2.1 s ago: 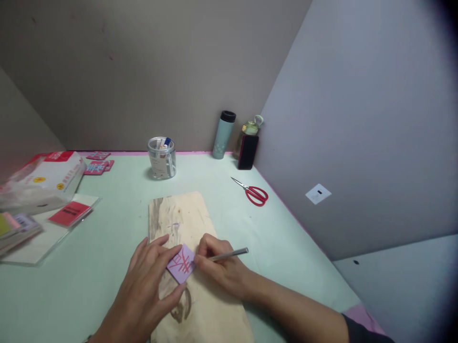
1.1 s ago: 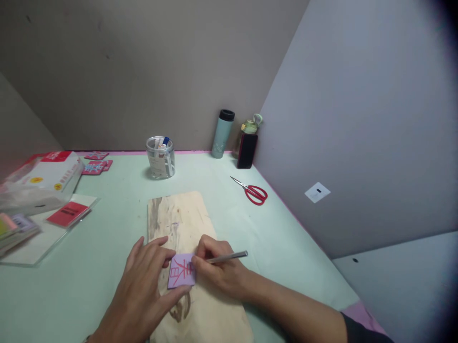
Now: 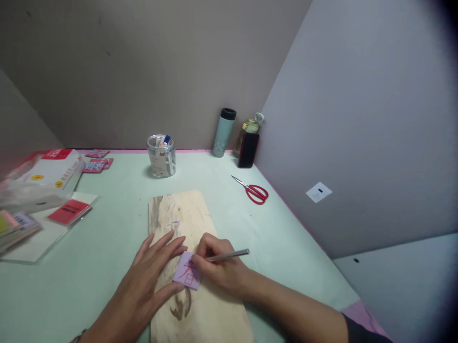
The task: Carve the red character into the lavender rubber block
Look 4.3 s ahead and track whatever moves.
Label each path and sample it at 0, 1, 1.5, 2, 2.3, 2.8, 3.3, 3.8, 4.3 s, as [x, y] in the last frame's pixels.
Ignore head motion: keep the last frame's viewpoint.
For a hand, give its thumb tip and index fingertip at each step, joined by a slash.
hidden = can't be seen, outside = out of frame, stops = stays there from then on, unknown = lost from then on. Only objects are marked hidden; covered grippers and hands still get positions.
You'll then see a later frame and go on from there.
lavender rubber block with red character: [188, 271] [190, 269] [191, 269] [191, 268] [191, 269] [189, 268] [186, 266] [180, 264] [179, 264]
silver craft knife: [220, 257] [222, 276] [224, 261] [224, 252] [224, 250] [219, 234] [221, 235] [218, 240] [216, 243]
left hand: [181, 279]/[181, 241] [189, 282]/[184, 249] [190, 281]/[183, 246] [186, 280]/[183, 245] [187, 281]/[186, 244] [181, 273]/[183, 243] [181, 276]/[182, 244] [180, 273]/[181, 244] [180, 272]/[182, 246]
right hand: [194, 259]/[205, 262] [196, 266]/[207, 271] [194, 259]/[204, 262] [196, 250]/[208, 253] [192, 249]/[207, 250] [196, 245]/[199, 248] [196, 245]/[205, 246] [193, 250]/[204, 251] [195, 253]/[201, 256]

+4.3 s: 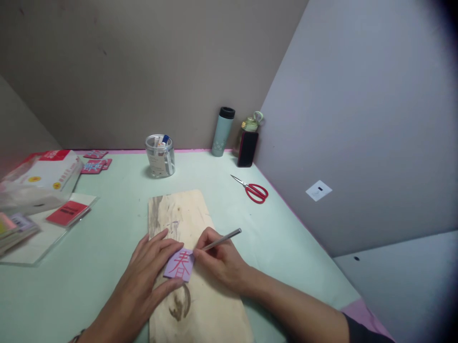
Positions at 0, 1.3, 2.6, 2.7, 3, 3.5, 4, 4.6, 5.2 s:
lavender rubber block with red character: [179, 265] [181, 268] [184, 272] [185, 272] [187, 273] [191, 271] [193, 269] [193, 264] [191, 264]
silver craft knife: [216, 243] [217, 249] [218, 256] [218, 256] [218, 258] [218, 262] [219, 261] [218, 274] [218, 276]
left hand: [179, 272]/[182, 246] [183, 278]/[179, 253] [187, 294]/[185, 248] [185, 290]/[187, 250] [183, 285]/[184, 254] [192, 283]/[182, 261] [186, 284]/[180, 262] [191, 278]/[179, 271] [177, 272]/[179, 267]
right hand: [195, 253]/[201, 256] [196, 255]/[204, 258] [192, 260]/[204, 262] [192, 260]/[204, 263] [192, 262]/[204, 264] [193, 264]/[205, 268] [194, 262]/[205, 266] [193, 268]/[204, 271] [193, 271]/[206, 276]

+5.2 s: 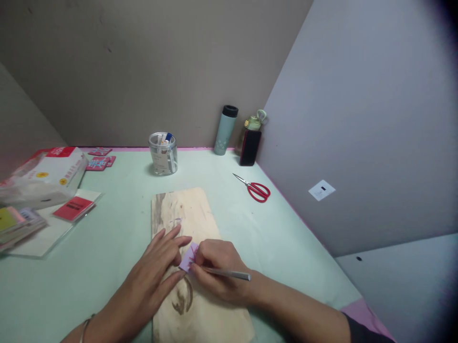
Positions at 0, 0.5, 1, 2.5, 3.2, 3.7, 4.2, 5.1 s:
lavender rubber block with red character: [193, 260] [192, 257] [185, 255] [182, 256] [182, 254] [182, 256] [182, 255] [181, 259]
silver craft knife: [220, 272] [220, 271] [219, 260] [219, 277] [222, 254] [222, 249] [222, 252] [222, 248]
left hand: [179, 268]/[182, 263] [182, 267]/[173, 265] [190, 273]/[184, 241] [183, 266]/[177, 248] [183, 267]/[176, 249] [183, 266]/[176, 249] [183, 267]/[177, 250] [184, 272]/[179, 245]
right hand: [196, 267]/[208, 272] [196, 267]/[206, 272] [193, 265]/[204, 268] [191, 266]/[201, 275] [193, 256]/[203, 262] [197, 254]/[208, 257] [193, 256]/[204, 260] [196, 250]/[205, 255]

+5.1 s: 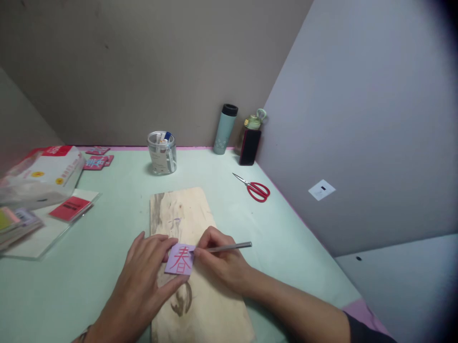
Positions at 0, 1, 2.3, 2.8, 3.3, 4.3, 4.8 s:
left hand: [183, 272]/[178, 245] [184, 270]/[178, 246] [184, 271]/[176, 249] [185, 273]/[176, 251] [186, 272]/[176, 250] [174, 267]/[181, 238] [175, 265]/[181, 237]
right hand: [195, 251]/[205, 255] [196, 253]/[205, 257] [195, 252]/[205, 256] [193, 254]/[203, 257] [193, 251]/[203, 255] [191, 250]/[203, 249] [196, 260]/[207, 258]

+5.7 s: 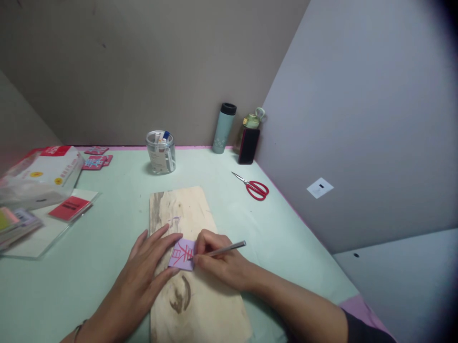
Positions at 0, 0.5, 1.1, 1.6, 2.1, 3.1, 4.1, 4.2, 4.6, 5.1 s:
silver craft knife: [218, 252] [219, 251] [223, 251] [221, 255] [224, 254] [222, 256] [226, 243] [227, 243] [225, 238] [211, 253]
left hand: [174, 264]/[180, 237] [175, 264]/[179, 237] [182, 265]/[180, 241] [182, 264]/[181, 240] [181, 266]/[179, 242] [182, 268]/[180, 242] [167, 253]/[184, 233] [168, 254]/[184, 235] [152, 243]/[149, 223] [181, 268]/[184, 256]
right hand: [195, 260]/[206, 260] [194, 259]/[206, 258] [199, 255]/[208, 255] [196, 257]/[206, 258] [198, 256]/[209, 257] [195, 257]/[207, 259] [195, 249]/[208, 246] [196, 249]/[209, 247] [198, 247]/[209, 243] [186, 264]/[195, 256]

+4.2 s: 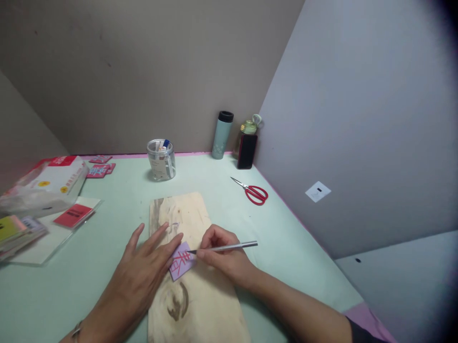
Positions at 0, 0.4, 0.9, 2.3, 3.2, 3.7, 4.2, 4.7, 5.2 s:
silver craft knife: [223, 248] [222, 243] [208, 258] [208, 266] [219, 245] [217, 247] [218, 248] [217, 252] [217, 256]
left hand: [167, 260]/[182, 240] [151, 249]/[149, 229] [179, 274]/[181, 261] [175, 272]/[189, 266] [176, 274]/[177, 244] stops
right hand: [193, 254]/[207, 252] [195, 252]/[206, 248] [183, 269]/[192, 261] [181, 279]/[193, 277] [191, 255]/[201, 253] [190, 260]/[196, 257] [196, 262]/[201, 263] [196, 264]/[202, 265] [196, 263]/[204, 266]

